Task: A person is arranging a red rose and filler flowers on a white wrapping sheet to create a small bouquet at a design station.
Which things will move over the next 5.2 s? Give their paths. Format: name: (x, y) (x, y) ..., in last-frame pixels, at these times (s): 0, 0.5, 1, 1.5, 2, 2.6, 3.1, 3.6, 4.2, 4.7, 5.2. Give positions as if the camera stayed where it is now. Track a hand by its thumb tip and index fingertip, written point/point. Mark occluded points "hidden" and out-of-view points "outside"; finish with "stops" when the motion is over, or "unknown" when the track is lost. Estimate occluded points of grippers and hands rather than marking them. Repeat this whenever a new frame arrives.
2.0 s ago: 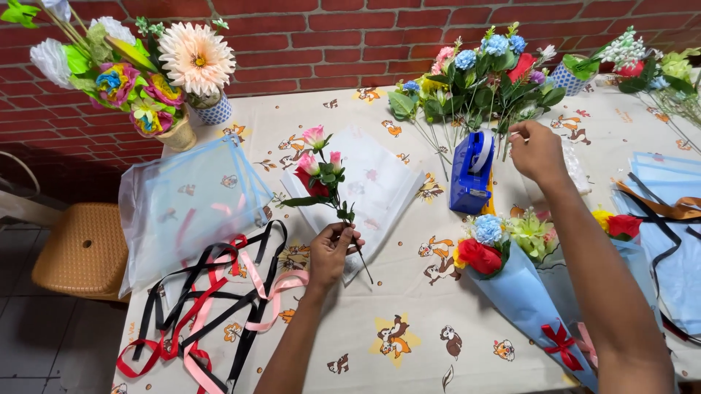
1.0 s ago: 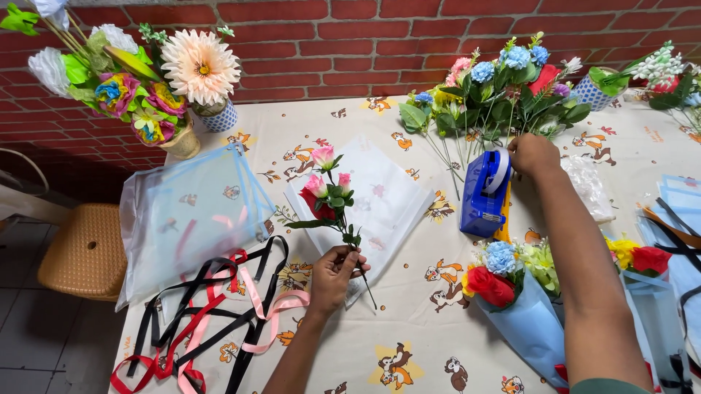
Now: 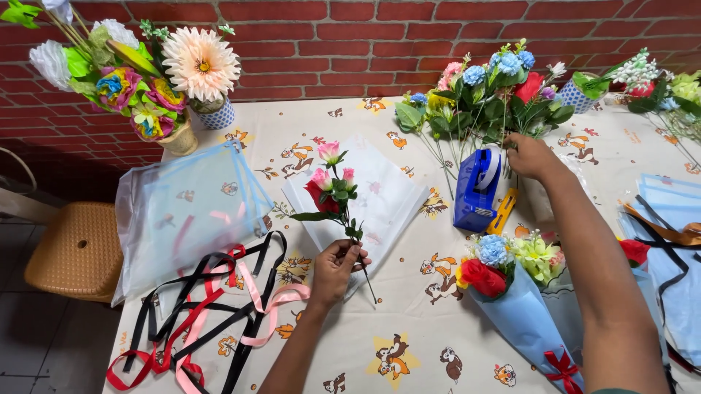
red rose bunch with pink buds: (334, 198) (328, 200) (325, 203) (327, 203) (328, 206) (335, 207) (353, 213) stops
pink rosebud sprig: hidden (493, 134) (512, 122) (518, 123) (420, 159) (374, 205) (371, 204) (367, 206) (364, 207) (362, 206) (371, 201)
left hand: (354, 247)/(360, 247) (351, 249)/(357, 249) (349, 252)/(355, 250) (350, 254)/(356, 252) (353, 256)/(359, 254) (358, 257)/(362, 255) (368, 264)/(371, 258) (368, 266)/(373, 259) (367, 268)/(370, 262) (364, 272)/(370, 265) (374, 266)/(378, 262)
right hand: (508, 154)/(505, 143) (523, 133)/(527, 134) (538, 129)/(538, 124) (581, 153)/(588, 141) (481, 208)/(471, 204) (386, 266)/(380, 259) (378, 269)/(377, 263) (376, 273)/(377, 265) (374, 273)/(373, 267) (375, 272)/(378, 266) (380, 268)/(385, 266)

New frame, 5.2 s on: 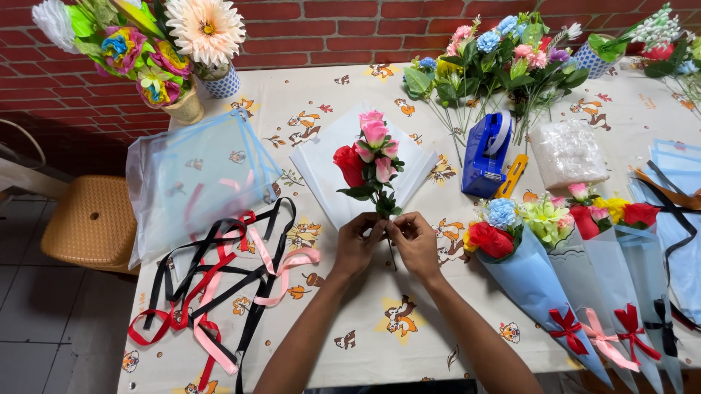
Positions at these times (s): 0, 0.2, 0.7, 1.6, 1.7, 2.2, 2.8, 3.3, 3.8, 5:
pink rosebud sprig: (380, 159) (373, 151) (375, 152) (372, 152) (377, 152) (371, 152) (364, 139) (346, 145) (352, 142) (367, 139)
left hand: (384, 223)/(387, 220) (381, 220)/(381, 217) (380, 219)/(378, 214) (382, 221)/(376, 221) (382, 222)/(376, 218) (383, 222)/(378, 220) (378, 220)/(378, 221) (370, 216)/(366, 209) (375, 221)/(364, 203) (381, 225)/(382, 224)
right hand: (389, 226)/(394, 225) (385, 230)/(388, 227) (382, 234)/(384, 223) (384, 236)/(381, 227) (384, 236)/(381, 228) (387, 233)/(385, 230) (385, 235)/(381, 230) (378, 239)/(374, 234) (382, 237)/(378, 230) (385, 233)/(396, 229)

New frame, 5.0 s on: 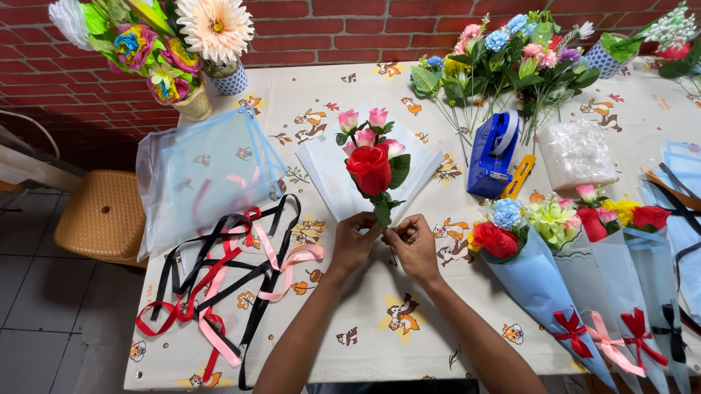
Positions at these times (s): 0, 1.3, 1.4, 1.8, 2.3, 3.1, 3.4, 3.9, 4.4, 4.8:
red rose bunch with pink buds: (371, 173) (359, 162) (359, 161) (363, 161) (362, 159) (350, 159) (362, 160) (370, 162) (382, 165) (388, 165)
pink rosebud sprig: (371, 137) (355, 129) (355, 127) (358, 128) (355, 126) (328, 131) (336, 120) (344, 120) (364, 128) (373, 128)
blue flower sprig with leaves: (429, 80) (429, 80) (429, 80) (429, 80) (416, 79) (366, 64) (315, 158) (337, 155) (341, 159) (352, 161)
left hand: (384, 223)/(385, 222) (379, 216)/(381, 215) (379, 216)/(381, 215) (382, 217)/(383, 215) (377, 215)/(380, 214) (367, 213)/(370, 211) (366, 218)/(367, 213) (368, 220)/(371, 214) (379, 222)/(378, 213) (383, 224)/(380, 215)
right hand: (388, 230)/(399, 227) (426, 199)/(419, 199) (427, 183)/(427, 174) (445, 127)/(446, 122) (447, 124)/(448, 123) (401, 152)/(401, 147) (355, 225)/(357, 215) (365, 220)/(369, 212) (383, 215)/(388, 210) (386, 216)/(388, 210)

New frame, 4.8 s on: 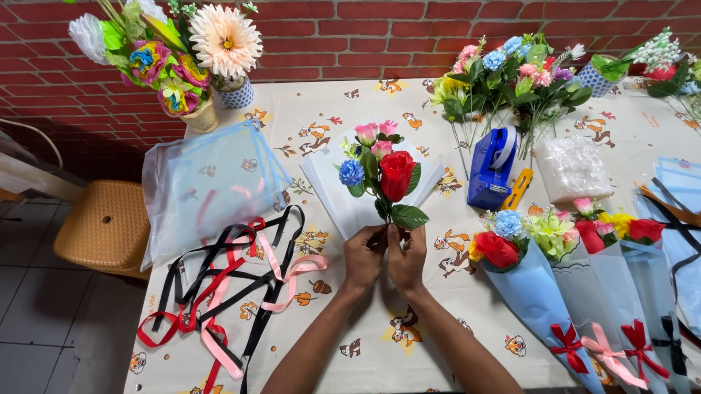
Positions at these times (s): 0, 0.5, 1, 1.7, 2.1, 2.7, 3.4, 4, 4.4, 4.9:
red rose bunch with pink buds: (393, 177) (393, 179) (399, 181) (369, 169) (371, 167) (369, 171) (369, 163) (380, 166) (376, 165) (359, 163)
pink rosebud sprig: (379, 142) (383, 143) (388, 144) (350, 135) (352, 132) (345, 139) (347, 130) (362, 130) (356, 131) (334, 132)
blue flower sprig with leaves: (360, 173) (360, 172) (369, 176) (337, 170) (339, 164) (345, 173) (340, 162) (344, 166) (341, 169) (322, 167)
left hand: (388, 235)/(385, 226) (388, 235)/(387, 227) (389, 237)/(391, 230) (378, 222)/(377, 220) (375, 223)/(375, 222) (372, 227)/(372, 225) (372, 220)/(373, 218) (377, 223)/(379, 221) (376, 222)/(378, 219) (370, 219)/(369, 219)
right hand: (391, 227)/(393, 221) (396, 229)/(399, 221) (400, 231)/(396, 222) (386, 229)/(384, 225) (378, 234)/(378, 227) (375, 237)/(375, 232) (382, 235)/(379, 229) (381, 243)/(384, 234) (381, 241)/(382, 241) (376, 241)/(377, 232)

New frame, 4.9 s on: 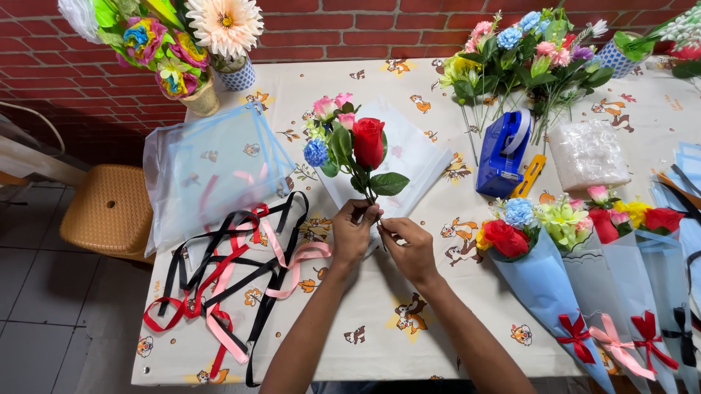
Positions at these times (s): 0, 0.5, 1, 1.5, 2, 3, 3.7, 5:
red rose bunch with pink buds: (365, 148) (357, 152) (364, 150) (372, 150) (383, 155) (391, 160) (391, 160) (398, 158)
pink rosebud sprig: (338, 115) (330, 122) (337, 120) (349, 115) (368, 115) (376, 118) (394, 123) (424, 132)
blue flower sprig with leaves: (326, 152) (322, 167) (340, 161) (342, 159) (345, 154) (356, 154) (354, 147) (343, 153)
left hand: (376, 207)/(374, 207) (379, 210)/(375, 208) (379, 210)/(378, 209) (379, 208)/(379, 207) (383, 214)/(383, 211) (384, 220)/(388, 218) (385, 216)/(381, 211) (383, 212)/(378, 209)

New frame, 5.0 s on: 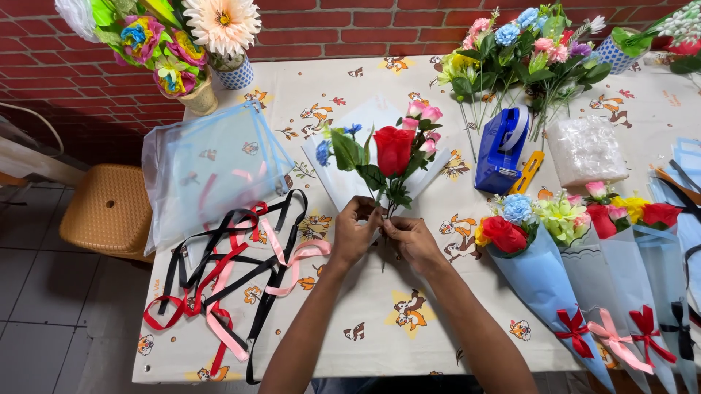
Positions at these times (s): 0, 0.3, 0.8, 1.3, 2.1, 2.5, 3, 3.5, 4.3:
red rose bunch with pink buds: (396, 154) (402, 149) (434, 144) (410, 155) (398, 163) (394, 168) (394, 170) (399, 161) (384, 164)
pink rosebud sprig: (422, 128) (419, 124) (464, 125) (436, 124) (419, 124) (418, 127) (425, 133) (413, 118) (404, 127)
blue flower sprig with leaves: (341, 150) (335, 156) (321, 140) (343, 141) (363, 133) (374, 137) (385, 136) (380, 132) (368, 137)
left hand: (381, 209)/(377, 206) (380, 209)/(378, 207) (364, 200)/(362, 195) (371, 204)/(369, 201) (368, 204)/(369, 199) (376, 213)/(379, 205) (380, 220)/(383, 208) (384, 219)/(382, 212) (381, 222)/(369, 193)
right hand: (387, 223)/(379, 226) (391, 220)/(382, 221) (403, 208)/(394, 208) (392, 219)/(386, 215) (386, 224)/(383, 221) (386, 228)/(383, 220) (385, 233)/(379, 227) (386, 231)/(379, 230) (379, 235)/(373, 233)

